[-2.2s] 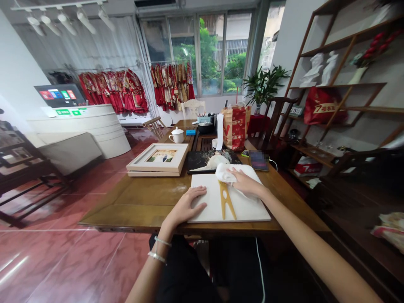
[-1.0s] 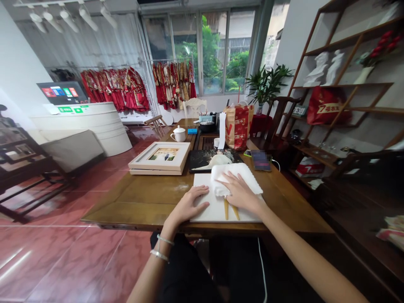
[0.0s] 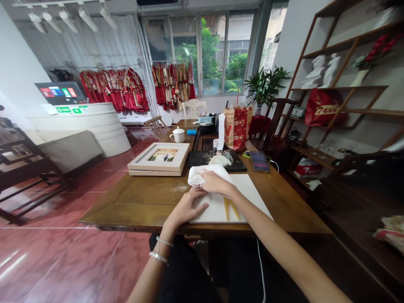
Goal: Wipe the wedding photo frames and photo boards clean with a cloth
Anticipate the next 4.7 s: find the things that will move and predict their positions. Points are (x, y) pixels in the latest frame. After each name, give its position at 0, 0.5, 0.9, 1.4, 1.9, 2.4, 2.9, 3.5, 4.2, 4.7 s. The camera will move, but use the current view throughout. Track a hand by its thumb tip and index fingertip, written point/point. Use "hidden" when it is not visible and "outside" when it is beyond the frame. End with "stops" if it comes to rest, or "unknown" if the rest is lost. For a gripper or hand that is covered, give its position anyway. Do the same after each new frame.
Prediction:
white cloth: (207, 175) (223, 196) (241, 217) (241, 184) (243, 190) (252, 187) (257, 196) (261, 206) (239, 183) (250, 215)
left hand: (208, 205)/(211, 194) (197, 189)/(202, 179) (207, 202)/(210, 190) (207, 202)/(210, 194) stops
right hand: (202, 185)/(196, 176) (222, 219)/(202, 199) (259, 237)/(232, 218) (239, 201)/(222, 182) (249, 213)/(229, 193) (254, 206)/(235, 186) (264, 211)/(246, 191) (270, 231)/(239, 204) (231, 198)/(220, 180) (264, 234)/(237, 215)

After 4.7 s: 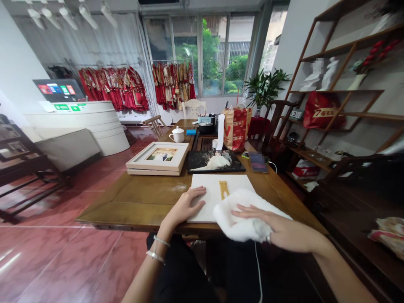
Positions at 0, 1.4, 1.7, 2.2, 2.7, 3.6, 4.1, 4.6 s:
white cloth: (247, 215) (222, 178) (207, 176) (220, 212) (239, 202) (241, 203) (228, 181) (248, 196)
left hand: (205, 202)/(209, 193) (205, 202)/(209, 195) (203, 198)/(206, 200) (193, 189)/(201, 182) (204, 200)/(208, 192) stops
right hand: (260, 234)/(234, 214) (217, 192)/(207, 180) (203, 188)/(194, 177) (226, 241)/(197, 217) (246, 221)/(226, 201) (255, 221)/(232, 203) (227, 198)/(210, 185) (254, 213)/(234, 195)

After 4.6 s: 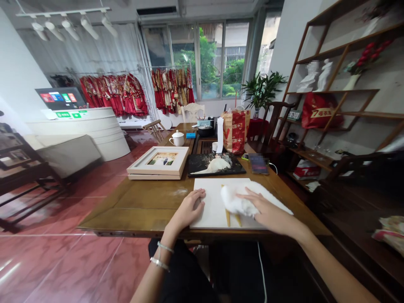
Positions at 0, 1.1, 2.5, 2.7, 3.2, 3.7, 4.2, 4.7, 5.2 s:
white cloth: (249, 199) (250, 179) (259, 223) (255, 212) (232, 191) (253, 191) (257, 200) (250, 188) (254, 192)
right hand: (256, 215)/(235, 197) (247, 193)/(233, 178) (270, 253)/(232, 224) (268, 233)/(235, 217) (228, 212)/(210, 192) (255, 206)/(239, 191) (260, 223)/(234, 199) (247, 202)/(232, 186) (253, 212)/(232, 191)

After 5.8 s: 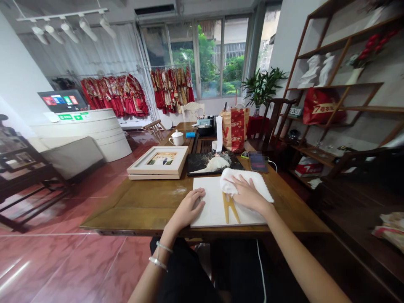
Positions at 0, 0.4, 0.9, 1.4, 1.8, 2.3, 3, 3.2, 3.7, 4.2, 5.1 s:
white cloth: (244, 183) (237, 212) (229, 185) (231, 207) (239, 202) (236, 231) (201, 179) (207, 179) (234, 174) (255, 213) (252, 223)
right hand: (232, 194)/(224, 180) (247, 243)/(212, 218) (231, 201)/(214, 187) (229, 234)/(207, 207) (240, 222)/(221, 201) (247, 262)/(212, 240) (199, 193)/(186, 187) (210, 193)/(196, 185) (236, 186)/(226, 175) (267, 241)/(237, 216) (259, 247)/(227, 217)

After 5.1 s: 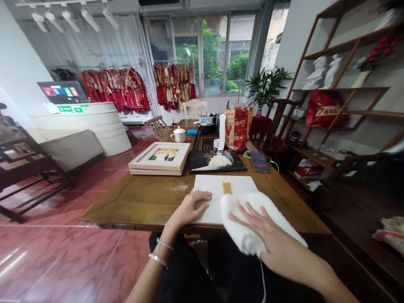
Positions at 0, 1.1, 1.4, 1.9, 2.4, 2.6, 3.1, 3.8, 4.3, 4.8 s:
white cloth: (256, 221) (247, 217) (244, 178) (241, 212) (224, 179) (209, 178) (226, 184) (273, 191) (253, 200) (268, 176)
white wedding photo board with yellow stand: (225, 194) (225, 194) (225, 194) (225, 194) (225, 194) (225, 194) (225, 194) (225, 194) (225, 194) (240, 167)
left hand: (209, 204)/(214, 200) (210, 204)/(215, 201) (210, 204)/(214, 200) (209, 204)/(214, 200) (210, 205)/(215, 203) (210, 206)/(213, 203) (199, 189)/(204, 183) (211, 204)/(215, 199) (209, 198)/(214, 195) (240, 222)/(244, 194)
right hand: (262, 245)/(231, 215) (262, 242)/(228, 216) (236, 190)/(227, 175) (254, 243)/(217, 217) (217, 191)/(208, 180) (207, 194)/(195, 183) (221, 205)/(207, 186) (268, 201)/(257, 187) (261, 223)/(238, 207) (271, 193)/(264, 181)

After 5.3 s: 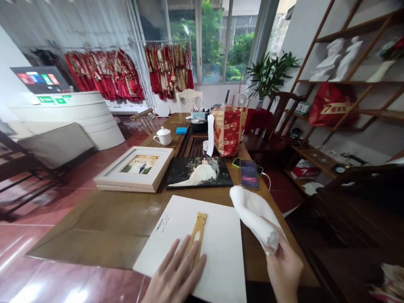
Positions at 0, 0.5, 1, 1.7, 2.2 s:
white cloth: (256, 215) (245, 228) (241, 255) stops
white wedding photo board with yellow stand: (197, 244) (159, 195) (211, 188) (255, 196) (253, 198)
dark wedding photo board: (199, 173) (199, 173) (199, 173) (195, 171) (194, 163)
left hand: (191, 276)/(206, 259) (141, 210)/(140, 212) (196, 190)/(196, 182) (191, 179)/(169, 165) (183, 160)/(178, 159)
right hand: (264, 241)/(261, 224) (239, 264)/(233, 241) (235, 208)/(243, 193) (279, 216)/(286, 203) (282, 219)/(281, 207)

